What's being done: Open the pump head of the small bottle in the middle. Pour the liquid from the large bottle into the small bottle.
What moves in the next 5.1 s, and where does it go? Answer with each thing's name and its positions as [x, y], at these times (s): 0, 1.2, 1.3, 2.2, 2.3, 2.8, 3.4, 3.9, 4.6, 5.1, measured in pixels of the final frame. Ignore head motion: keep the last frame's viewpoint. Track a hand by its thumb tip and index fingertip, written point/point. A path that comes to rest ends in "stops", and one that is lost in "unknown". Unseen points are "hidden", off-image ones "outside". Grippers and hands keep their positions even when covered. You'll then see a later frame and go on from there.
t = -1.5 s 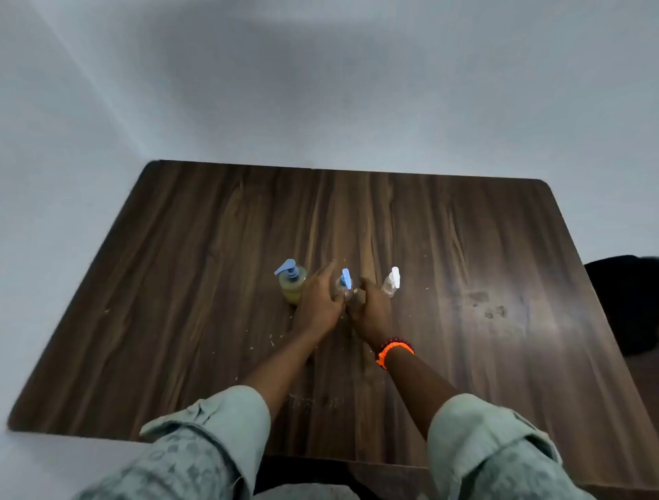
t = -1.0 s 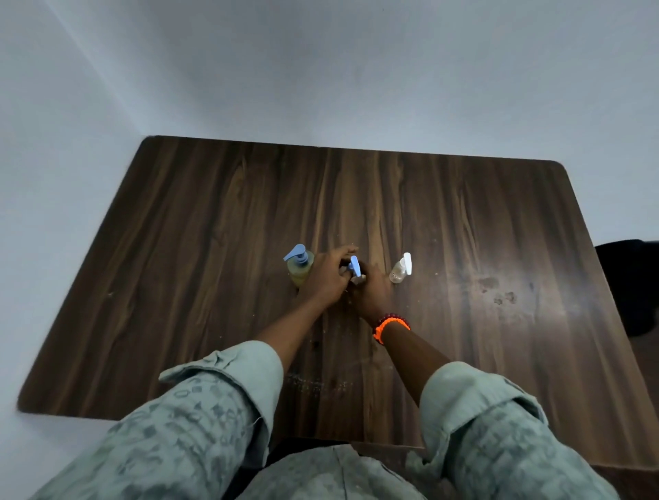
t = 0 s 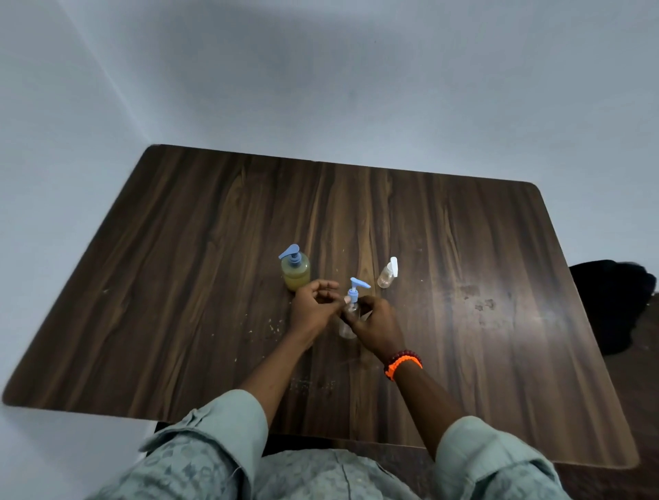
small clear plastic bottle: [348, 324] [371, 347] [370, 347] [349, 332] [334, 331] [274, 330] [252, 319] [283, 334] [287, 343] [285, 337]
blue pump head with tube: [355, 290] [320, 311] [301, 322] [312, 323] stops
large pump bottle of yellow liquid: [295, 270] [295, 270] [295, 270] [295, 270] [295, 270] [295, 270] [299, 274] [338, 386] [326, 413] [326, 389]
left hand: [348, 302]/[339, 288] [325, 316]/[321, 318] [308, 328]/[305, 328] [307, 326]/[299, 315] [306, 335]/[305, 313] [289, 340]/[281, 322] [268, 326]/[262, 304] [301, 350]/[299, 317] [297, 358]/[301, 326] [297, 353]/[302, 323]
right hand: [342, 309]/[350, 309] [359, 338]/[374, 334] [359, 338]/[373, 334] [336, 322]/[351, 323] [323, 321]/[336, 324] [294, 304]/[314, 279] [286, 278]/[299, 257] [312, 383]/[327, 349] [303, 380]/[297, 374] [315, 320]/[296, 336]

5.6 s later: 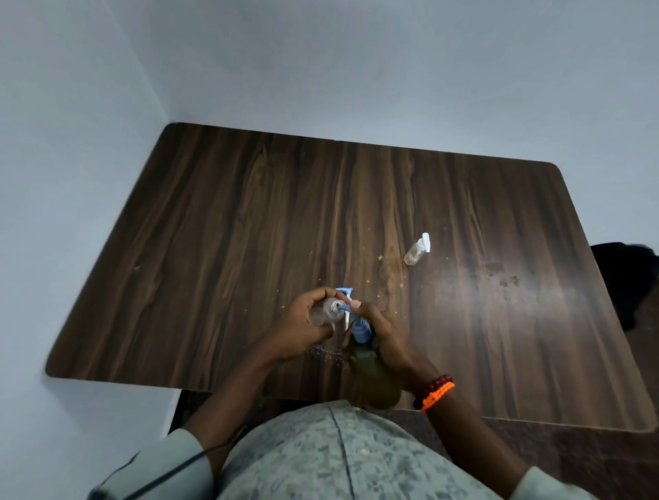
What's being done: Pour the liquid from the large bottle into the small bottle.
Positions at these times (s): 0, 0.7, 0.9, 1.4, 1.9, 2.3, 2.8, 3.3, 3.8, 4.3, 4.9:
small clear plastic bottle: [325, 312] [328, 321] [329, 324] [330, 324] [326, 323] [325, 317] [326, 317] [328, 317] [327, 320] [329, 322] [330, 326]
large pump bottle of yellow liquid: [370, 366] [368, 376] [367, 378] [365, 383] [361, 379] [361, 376] [361, 374] [361, 377] [363, 381] stops
left hand: [334, 327]/[343, 305] [340, 335]/[349, 312] [333, 338]/[348, 316] [338, 338]/[349, 317] [341, 337]/[350, 313] [332, 334]/[346, 309] [339, 332]/[346, 307] [339, 333]/[346, 310] [335, 335]/[346, 315] [338, 335]/[348, 313] [336, 340]/[350, 319]
right hand: [354, 303]/[338, 328] [352, 312]/[341, 347] [358, 317]/[352, 341] [353, 317]/[344, 351] [349, 314]/[340, 348] [348, 309]/[337, 345] [349, 307]/[338, 339] [349, 309]/[337, 344] [350, 315]/[337, 348] [352, 312]/[340, 353] [348, 317]/[340, 354]

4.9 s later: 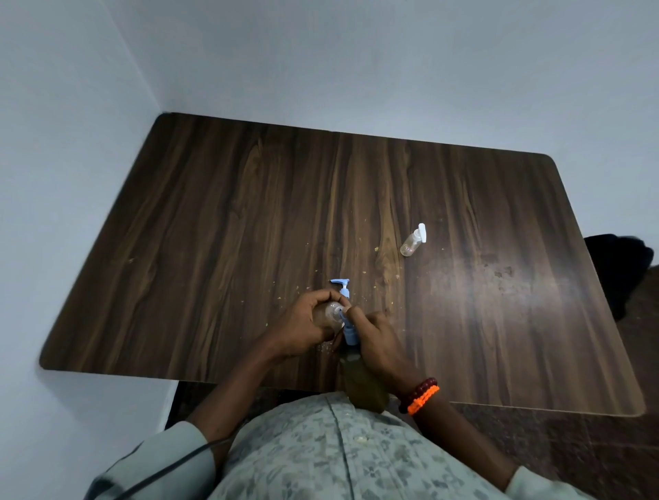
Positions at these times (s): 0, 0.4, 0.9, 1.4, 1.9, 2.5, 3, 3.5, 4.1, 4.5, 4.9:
small clear plastic bottle: [327, 315] [325, 313] [330, 320] [332, 323] [334, 329] [331, 326] [334, 329] [334, 332] [337, 334] [337, 334] [334, 328]
large pump bottle of yellow liquid: [360, 371] [360, 373] [359, 380] [360, 381] [360, 384] [361, 384] [363, 385] [362, 386] [363, 388] [363, 390] [361, 376]
left hand: [333, 330]/[347, 308] [331, 329]/[343, 305] [338, 333]/[347, 315] [337, 335]/[350, 316] [339, 341]/[351, 321] [335, 341]/[349, 320] [338, 344]/[352, 324] [338, 349]/[354, 328] [339, 348]/[355, 326] [342, 350]/[356, 329] [336, 347]/[350, 321]
right hand: [345, 307]/[337, 342] [351, 302]/[325, 323] [354, 318]/[334, 321] [353, 311]/[332, 325] [356, 316]/[334, 332] [357, 323]/[334, 340] [358, 325]/[334, 347] [355, 328]/[336, 349] [358, 329]/[334, 341] [356, 333]/[334, 344] [329, 387]/[361, 315]

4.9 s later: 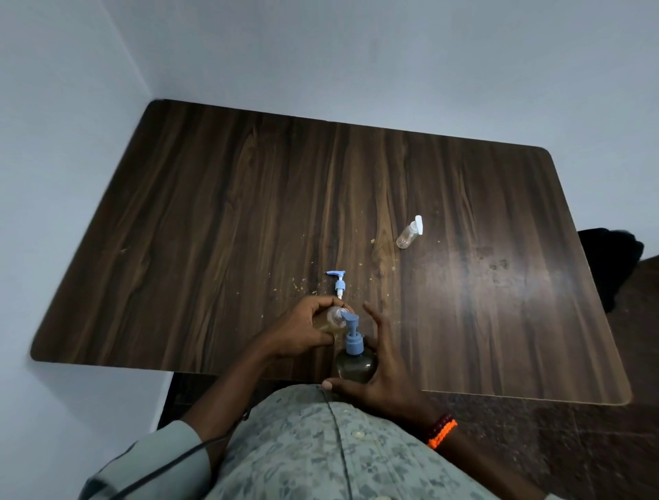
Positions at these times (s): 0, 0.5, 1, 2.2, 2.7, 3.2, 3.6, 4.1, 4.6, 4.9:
small clear plastic bottle: [329, 320] [337, 312] [334, 320] [328, 310] [335, 311] [336, 307] [332, 307] stops
large pump bottle of yellow liquid: [356, 367] [365, 360] [358, 363] [368, 352] [375, 350] [376, 347] [372, 348] stops
left hand: [332, 338]/[346, 313] [342, 332]/[353, 303] [342, 339]/[347, 311] [343, 327]/[353, 301] [348, 327]/[356, 300] [357, 325]/[360, 293] [354, 322]/[356, 293] [341, 325]/[346, 296] [341, 329]/[349, 297] [341, 330]/[349, 299]
right hand: [325, 378]/[357, 306] [339, 358]/[352, 298] [336, 369]/[352, 303] [344, 352]/[354, 296] [343, 346]/[362, 291] [346, 340]/[370, 290] [346, 344]/[363, 282] [343, 344]/[355, 287] stops

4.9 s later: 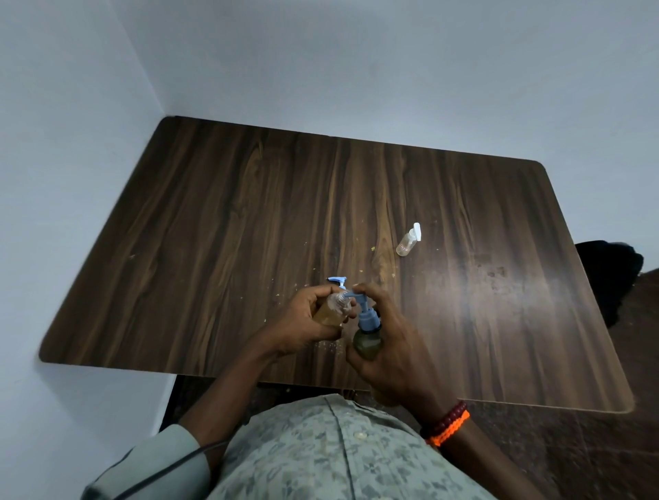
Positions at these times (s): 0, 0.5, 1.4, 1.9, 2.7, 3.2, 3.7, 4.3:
small clear plastic bottle: [333, 310] [332, 311] [330, 311] [330, 311] [331, 316] [330, 311] [330, 309] [311, 304]
large pump bottle of yellow liquid: [369, 346] [368, 346] [367, 345] [367, 346] [366, 344] [366, 344] [366, 339] [355, 321]
left hand: [341, 330]/[350, 300] [342, 330]/[350, 300] [338, 330]/[348, 301] [339, 330]/[348, 300] [340, 334]/[352, 305] [340, 333]/[351, 302] [337, 329]/[348, 299] [322, 323]/[332, 288]
right hand: [345, 342]/[359, 289] [342, 340]/[357, 288] [343, 346]/[354, 290] [341, 346]/[353, 290] [342, 343]/[352, 295] [343, 342]/[352, 290] [342, 339]/[350, 289] [336, 329]/[334, 289]

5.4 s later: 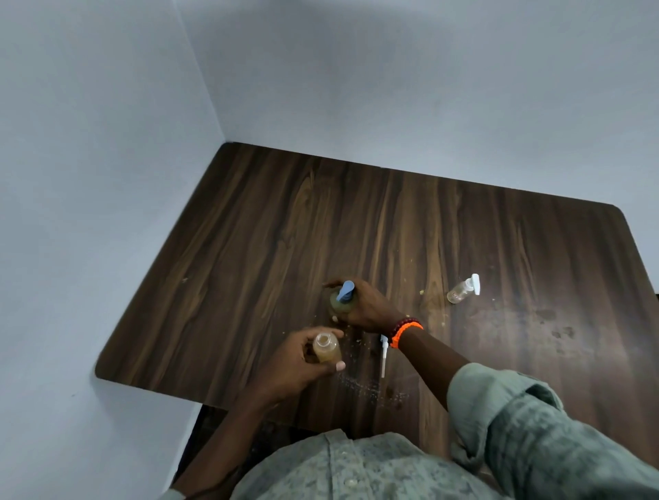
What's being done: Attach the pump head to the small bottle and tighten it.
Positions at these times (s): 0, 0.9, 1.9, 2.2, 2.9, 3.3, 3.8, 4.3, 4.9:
small clear plastic bottle: [327, 349] [349, 355] [406, 353] [410, 349] [412, 352] [409, 354] [409, 356] [406, 356] [408, 348]
blue pump head with tube: [384, 344] [394, 330] [489, 320] [462, 336] [453, 344] [454, 343] [455, 352] [443, 347] [433, 336]
left hand: [343, 367]/[342, 336] [368, 374]/[363, 343] [426, 375]/[420, 344] [431, 367]/[434, 339] [433, 370]/[435, 348] [431, 374]/[429, 353] [428, 373]/[432, 355] [421, 376]/[423, 353] [408, 366]/[421, 359]
right hand: [336, 315]/[332, 285] [393, 325]/[393, 326] [446, 318]/[451, 305] [429, 330]/[430, 316] [418, 347]/[437, 300] [415, 346]/[440, 292] [412, 350]/[445, 289] [411, 346]/[418, 317] [393, 350]/[402, 335]

